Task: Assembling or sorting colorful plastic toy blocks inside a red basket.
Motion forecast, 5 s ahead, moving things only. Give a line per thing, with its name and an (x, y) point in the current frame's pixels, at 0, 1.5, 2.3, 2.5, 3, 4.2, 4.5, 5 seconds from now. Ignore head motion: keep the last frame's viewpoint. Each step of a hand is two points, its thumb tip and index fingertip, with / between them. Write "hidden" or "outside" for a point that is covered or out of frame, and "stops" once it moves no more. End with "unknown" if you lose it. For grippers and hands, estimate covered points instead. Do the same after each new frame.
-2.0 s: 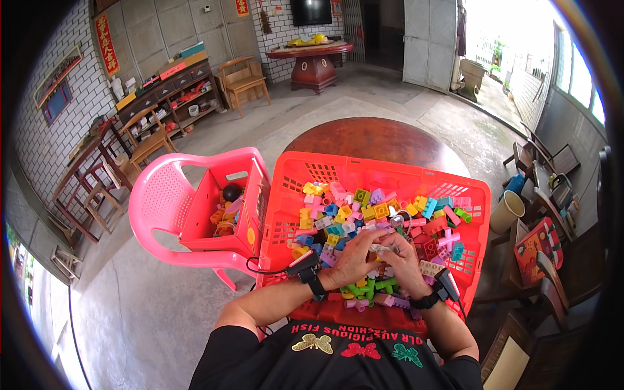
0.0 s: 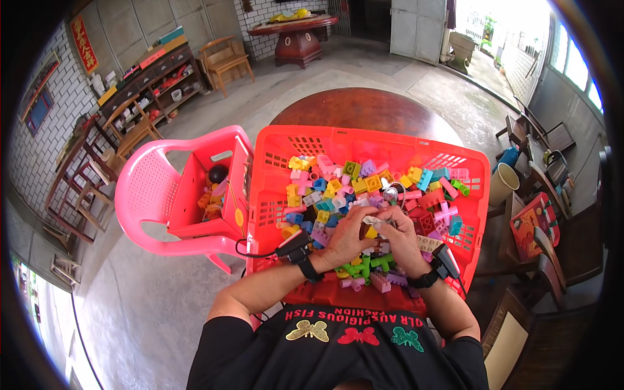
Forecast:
crumpled white wipe: (374, 221) (379, 220) (387, 227) (385, 236) (387, 239) hidden hidden (382, 227)
yellow toy block: (371, 232) (374, 229) (374, 224) (374, 230) (378, 236) (380, 238) (381, 238) (372, 212)
left hand: (375, 242)/(375, 211) (377, 239)/(376, 211) (376, 230)/(374, 212) (372, 232)/(380, 220) (378, 243)/(385, 225) (380, 243)/(381, 223) (381, 246)/(383, 232) (376, 225)/(375, 197)
right hand: (377, 223)/(379, 222) (377, 221)/(376, 216) (382, 221)/(380, 218) (382, 217)/(380, 217) (385, 216)/(383, 216) (390, 216)/(388, 214) (389, 216)/(378, 214) (384, 222)/(378, 213)

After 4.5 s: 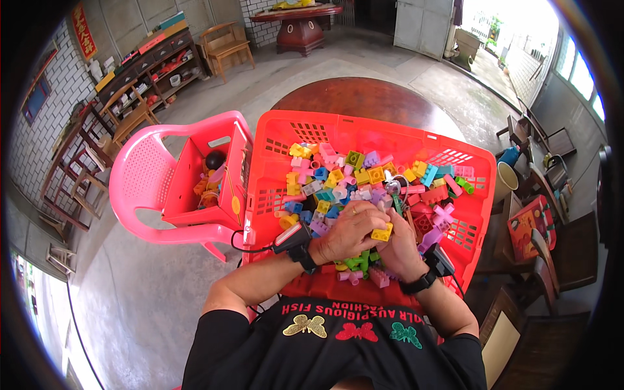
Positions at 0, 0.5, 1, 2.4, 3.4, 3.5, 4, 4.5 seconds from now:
yellow toy block: (382, 232) (374, 205) (375, 211) (373, 209) (378, 226) (377, 224) (362, 197) (366, 201)
left hand: (382, 240)/(385, 226) (378, 218)/(378, 190) (376, 218)/(378, 207) (376, 213)/(378, 206) (377, 231)/(384, 218) (378, 229)/(383, 216) (361, 192)/(365, 188) (371, 204)/(370, 195)
right hand: (391, 210)/(380, 207) (387, 215)/(380, 206) (386, 215)/(385, 202) (385, 216)/(385, 209) (385, 216)/(382, 215) (384, 216)/(380, 216) stops

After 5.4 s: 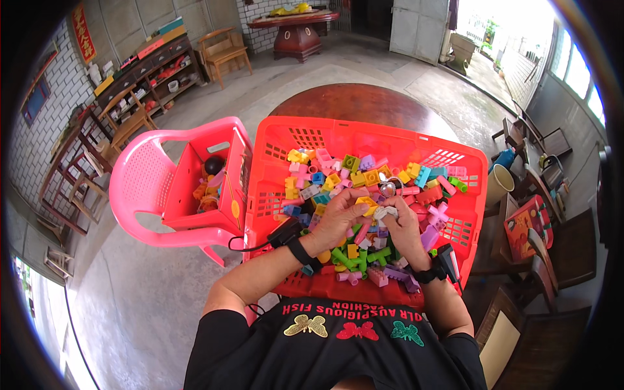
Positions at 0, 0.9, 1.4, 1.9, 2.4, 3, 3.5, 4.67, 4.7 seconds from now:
crumpled white wipe: (385, 213) (386, 214) (377, 220) (376, 222) (383, 216) (380, 216) (366, 230) (361, 242) (361, 243)
yellow toy block: (368, 206) (368, 221) (367, 229) (365, 228) (366, 219) (364, 223) (217, 125) hidden hidden
left hand: (364, 204)/(369, 195) (378, 229)/(379, 200) (374, 237)/(375, 200) (368, 230)/(377, 201) (372, 226)/(369, 194) (379, 229)/(375, 205) (227, 125)/(216, 111) (370, 214)/(374, 210) (367, 216)/(372, 211)
right hand: (384, 215)/(383, 208) (386, 216)/(386, 208) (378, 222)/(376, 213) (377, 223)/(375, 215) (380, 220)/(380, 213) (377, 222)/(376, 216) (369, 232)/(366, 225) (367, 243)/(362, 235) (367, 245)/(361, 237)

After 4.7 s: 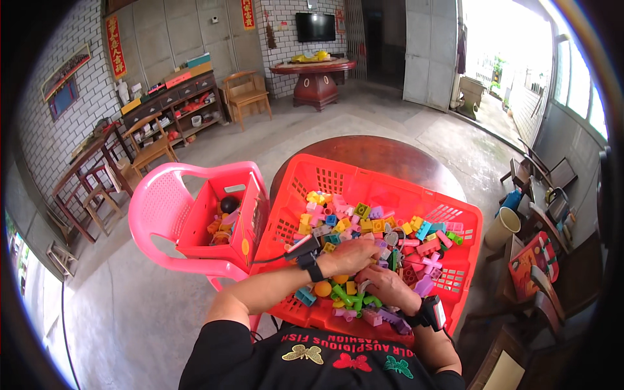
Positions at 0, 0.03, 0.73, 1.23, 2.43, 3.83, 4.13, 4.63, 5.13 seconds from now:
crumpled white wipe: (363, 286) (363, 287) (386, 259) (383, 261) (386, 257) (371, 266) (373, 266) (381, 264) (375, 264)
pink tube-shaped toy piece: hidden hidden (374, 251) (375, 254) (373, 265) (366, 258) (369, 256) (377, 253) hidden
left hand: (373, 260)/(377, 257) (370, 262)/(375, 258) (374, 258)/(377, 244) (377, 272)/(382, 240) (375, 269)/(376, 261) (365, 254)/(364, 253) (372, 258)/(367, 251) (376, 260)/(371, 254) (373, 260)/(366, 259)
right hand: (368, 287)/(364, 279) (368, 289)/(363, 281) (387, 261)/(386, 254) (383, 264)/(383, 257) (383, 261)/(387, 255) (372, 271)/(374, 258) (369, 271)/(375, 262) (379, 260)/(374, 262) (372, 263)/(372, 261)

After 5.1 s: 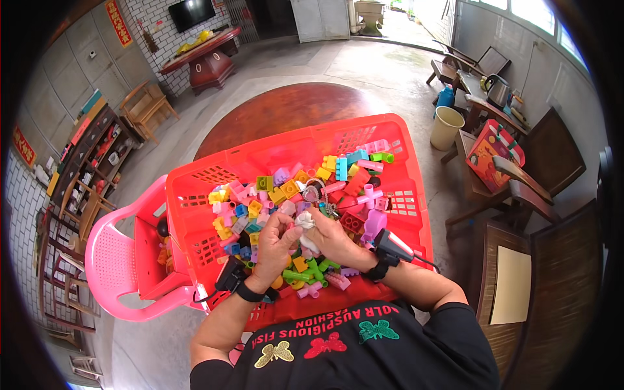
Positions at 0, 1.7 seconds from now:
crumpled white wipe: (306, 228) (295, 212)
left hand: (299, 226)/(293, 227) (286, 220)/(285, 219)
right hand: (302, 229)/(301, 225) (291, 212)/(279, 197)

